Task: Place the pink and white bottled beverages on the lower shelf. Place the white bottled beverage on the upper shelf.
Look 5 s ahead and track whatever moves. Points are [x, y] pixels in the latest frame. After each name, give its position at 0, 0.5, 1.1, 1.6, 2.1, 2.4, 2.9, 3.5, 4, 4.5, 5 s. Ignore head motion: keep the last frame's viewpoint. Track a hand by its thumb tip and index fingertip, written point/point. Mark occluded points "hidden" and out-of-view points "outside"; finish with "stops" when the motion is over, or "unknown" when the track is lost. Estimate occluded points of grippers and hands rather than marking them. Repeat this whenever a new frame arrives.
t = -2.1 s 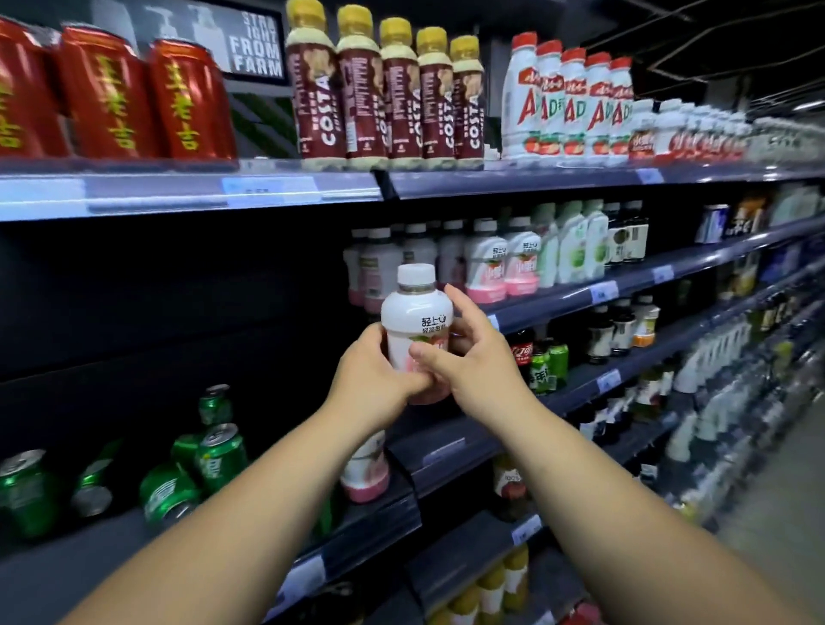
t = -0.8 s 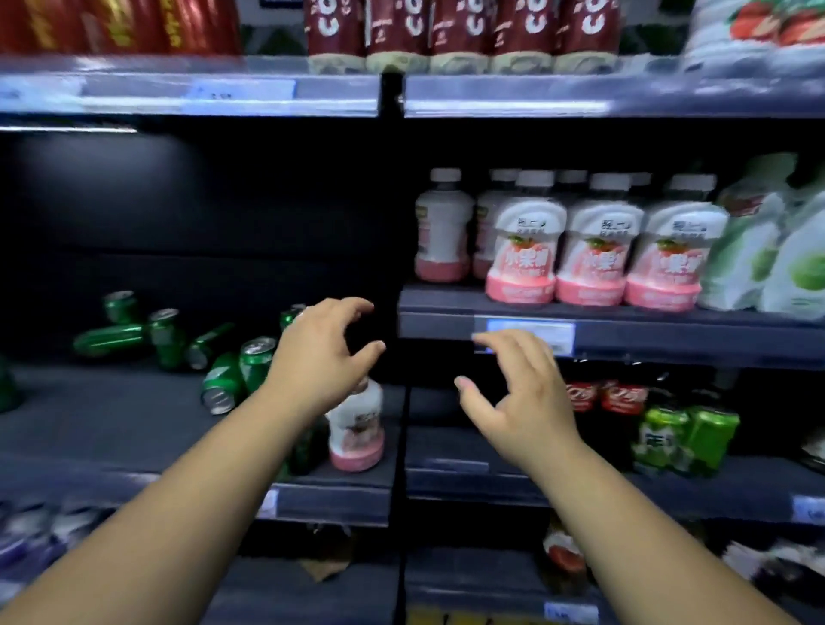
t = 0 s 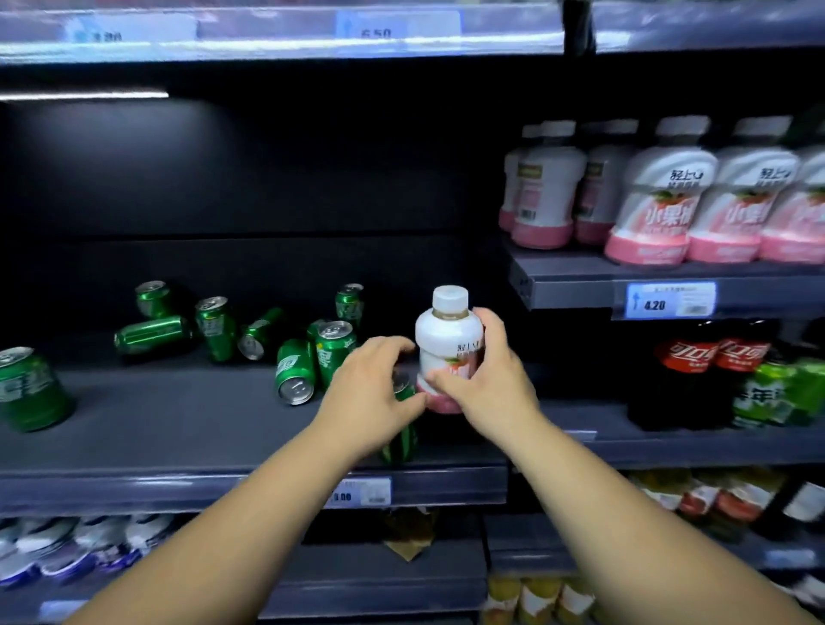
pink and white drink bottle: [449, 350] [518, 199] [583, 204] [569, 214] [569, 214] [569, 214] hidden hidden hidden hidden hidden
left hand: [429, 400]/[414, 349] [553, 271]/[512, 207] [635, 259]/[590, 221] [589, 279]/[543, 233] [317, 403]/[300, 354] [108, 450]/[101, 400] outside outside outside outside outside
right hand: [433, 376]/[468, 313] [575, 237]/[609, 175] [696, 276]/[713, 216] [665, 308]/[695, 238] [380, 399]/[370, 345] [200, 421]/[208, 370] outside outside outside outside outside

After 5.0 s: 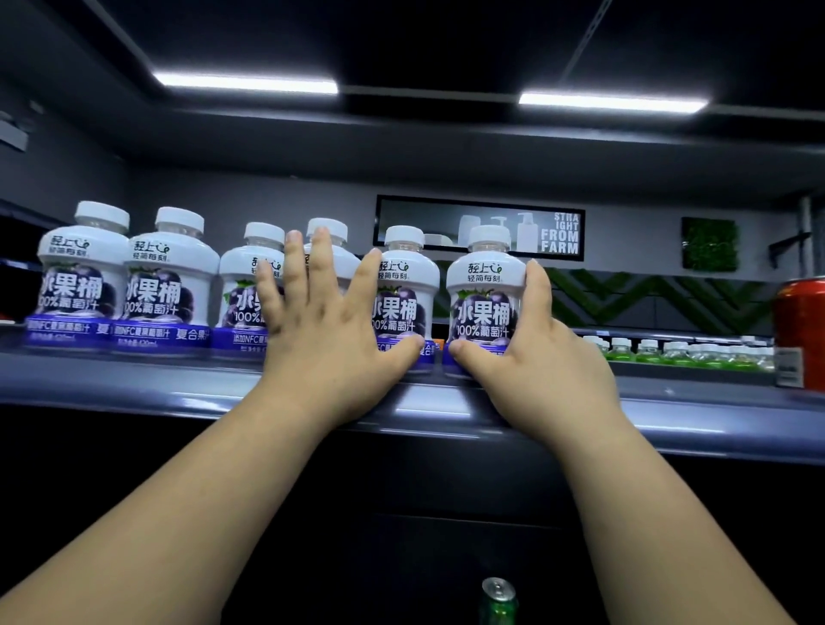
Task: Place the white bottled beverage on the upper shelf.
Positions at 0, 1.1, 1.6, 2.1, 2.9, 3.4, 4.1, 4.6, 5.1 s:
white and purple juice bottle: [404, 299] [409, 296] [410, 295] [396, 289] [366, 285] stops
white and purple juice bottle: [485, 302] [487, 302] [482, 300] [472, 297] [449, 297] stops
left hand: [423, 329]/[373, 239] [438, 273]/[412, 245] [420, 277]/[400, 245] [444, 350]/[415, 274] outside outside outside outside outside
right hand: [456, 334]/[538, 251] [469, 316]/[546, 249] [461, 327]/[541, 251] [470, 342]/[530, 261] outside outside outside outside/[283, 589] outside/[180, 610]

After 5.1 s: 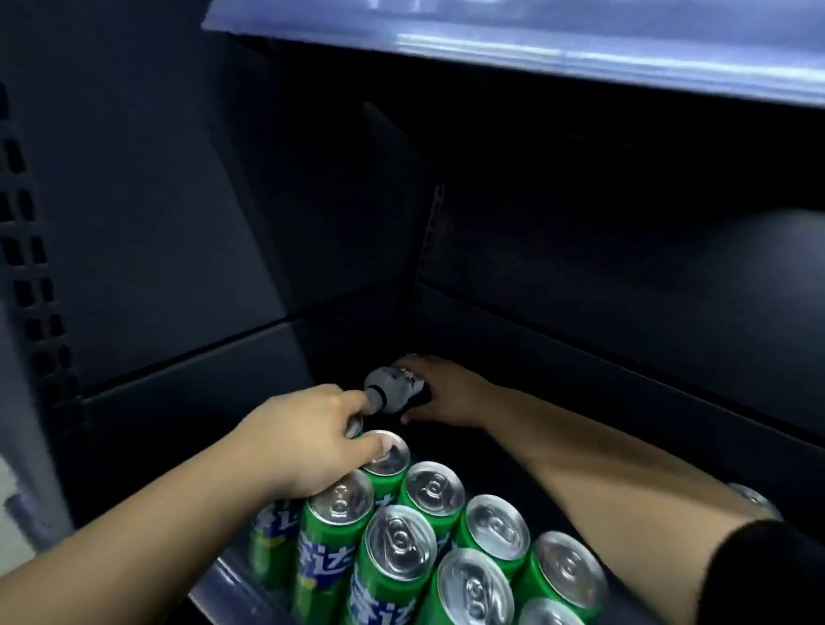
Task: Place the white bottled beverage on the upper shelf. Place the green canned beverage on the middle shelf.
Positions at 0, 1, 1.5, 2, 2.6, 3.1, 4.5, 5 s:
white and purple juice bottle: [394, 389] [401, 404] [442, 337] [751, 505] hidden hidden hidden hidden
left hand: [392, 438]/[377, 408] [396, 442]/[374, 416] [448, 408]/[425, 303] outside/[683, 478] unknown
right hand: [405, 425]/[399, 368] [398, 425]/[401, 371] [438, 326]/[452, 282] outside unknown

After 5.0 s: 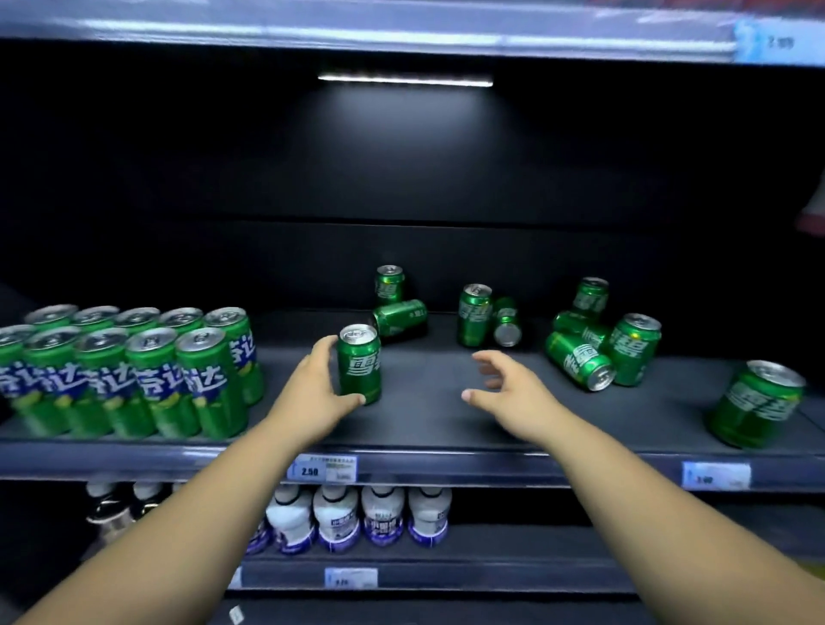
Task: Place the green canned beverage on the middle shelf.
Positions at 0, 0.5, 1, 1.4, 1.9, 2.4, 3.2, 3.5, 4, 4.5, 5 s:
green Sprite can: [360, 365] [390, 342] [393, 344] [370, 393] [373, 400] [375, 398] stops
green Sprite can: [474, 314] [474, 314] [456, 335] [426, 380] [423, 398] stops
green Sprite can: [389, 283] [389, 283] [389, 283] [389, 283] [389, 283] [389, 283] [389, 283] [389, 283] [391, 280] [378, 303] [382, 327]
green Sprite can: [401, 317] [401, 317] [401, 317] [401, 317] [401, 317] [401, 317] [401, 317] [401, 317] [399, 323] [416, 315] [416, 335]
left hand: [365, 402]/[339, 340] [399, 356]/[390, 306] [397, 358]/[394, 309] [364, 413]/[376, 360] [365, 420]/[380, 358] [372, 418]/[380, 368] [338, 370]/[369, 320] [354, 312]/[375, 278] [396, 289]/[391, 262] [375, 303]/[381, 284] [384, 324]/[388, 301]
right hand: [463, 398]/[471, 361] [463, 323]/[491, 283] [447, 337]/[459, 305] [429, 390]/[421, 349] [422, 414]/[418, 349] [428, 418]/[417, 367] [427, 336]/[423, 312] [417, 319]/[404, 299] [398, 325]/[402, 299] [421, 305]/[415, 308] [421, 342]/[418, 313]

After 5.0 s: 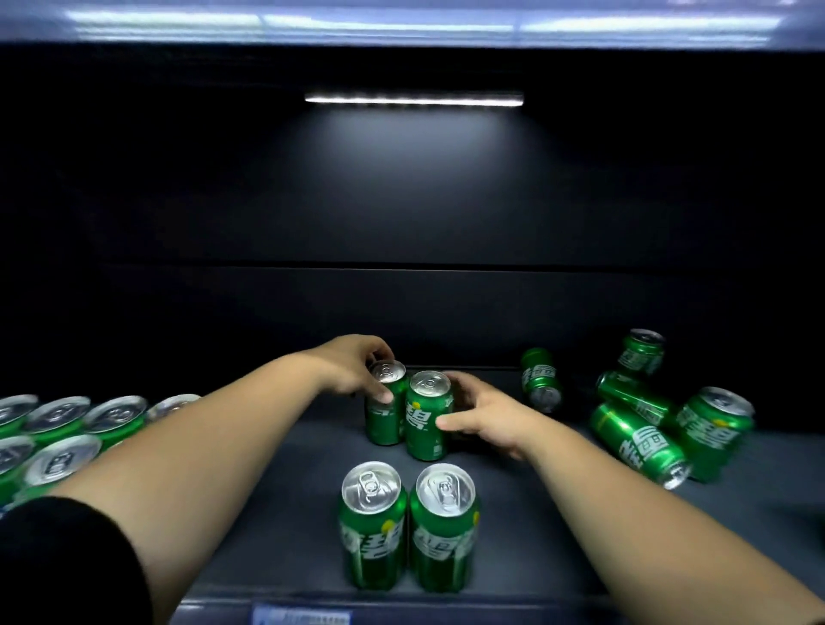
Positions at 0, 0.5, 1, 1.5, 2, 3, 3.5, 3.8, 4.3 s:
green Sprite can: [385, 402] [396, 432] [389, 438] [388, 444] [389, 446] [382, 440] stops
green Sprite can: [428, 415] [452, 433] [446, 465] [438, 468] [433, 473] [608, 484] stops
green Sprite can: [641, 445] [641, 445] [641, 445] [641, 445] [641, 445] [651, 455] [603, 437] [559, 509] [528, 529]
green Sprite can: [709, 433] [709, 433] [709, 433] [709, 433] [709, 433] [708, 433] [689, 453] [628, 492] [599, 536]
left hand: [388, 399]/[393, 367] [390, 438]/[403, 408] [398, 425]/[394, 421] [383, 430]/[390, 431] [424, 412]/[408, 422] [653, 476]/[691, 446] [627, 485]/[608, 421] [595, 522]/[527, 469] [549, 557]/[547, 461]
right hand: [435, 425]/[430, 384] [441, 422]/[438, 390] [431, 440]/[422, 415] [437, 442]/[425, 415] [438, 438]/[432, 403] [701, 438]/[723, 385] [689, 461]/[684, 417] [645, 511]/[615, 449] [611, 566]/[571, 469]

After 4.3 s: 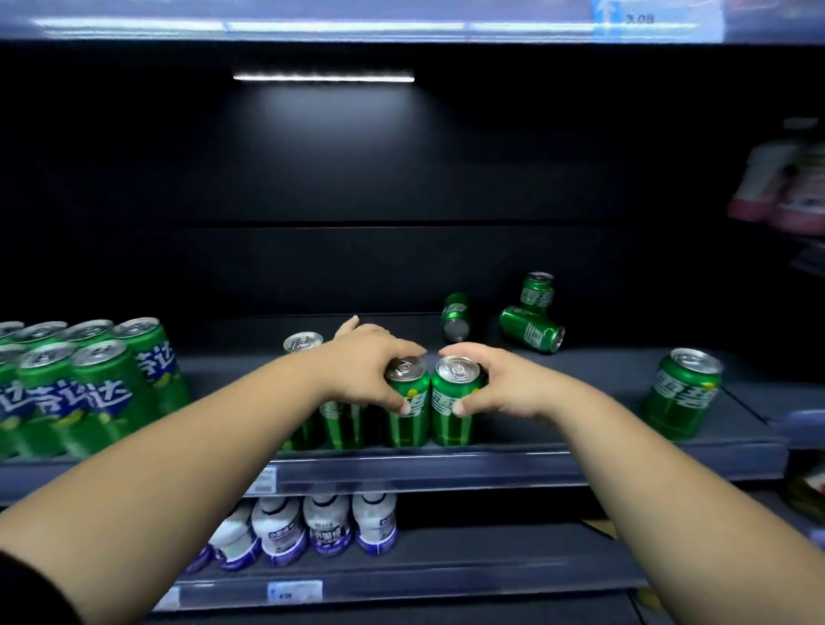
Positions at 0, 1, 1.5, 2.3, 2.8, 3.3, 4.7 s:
green Sprite can: [407, 402] [393, 402] [392, 404] [393, 404] [387, 411] stops
green Sprite can: [455, 401] [440, 401] stops
green Sprite can: [455, 317] [455, 317] [455, 317] [455, 317] [455, 317] [455, 317] [459, 341]
left hand: [410, 409]/[423, 353] [402, 410]/[405, 358] [403, 408]/[402, 364] [399, 414]/[404, 361] [441, 402]/[433, 345] [511, 345]/[496, 323] [451, 338]/[469, 303]
right hand: [454, 413]/[439, 358] [434, 413]/[439, 374] [432, 414]/[440, 372] [428, 412]/[438, 373] [448, 415]/[455, 347] [544, 366]/[542, 328] [521, 339]/[522, 318]

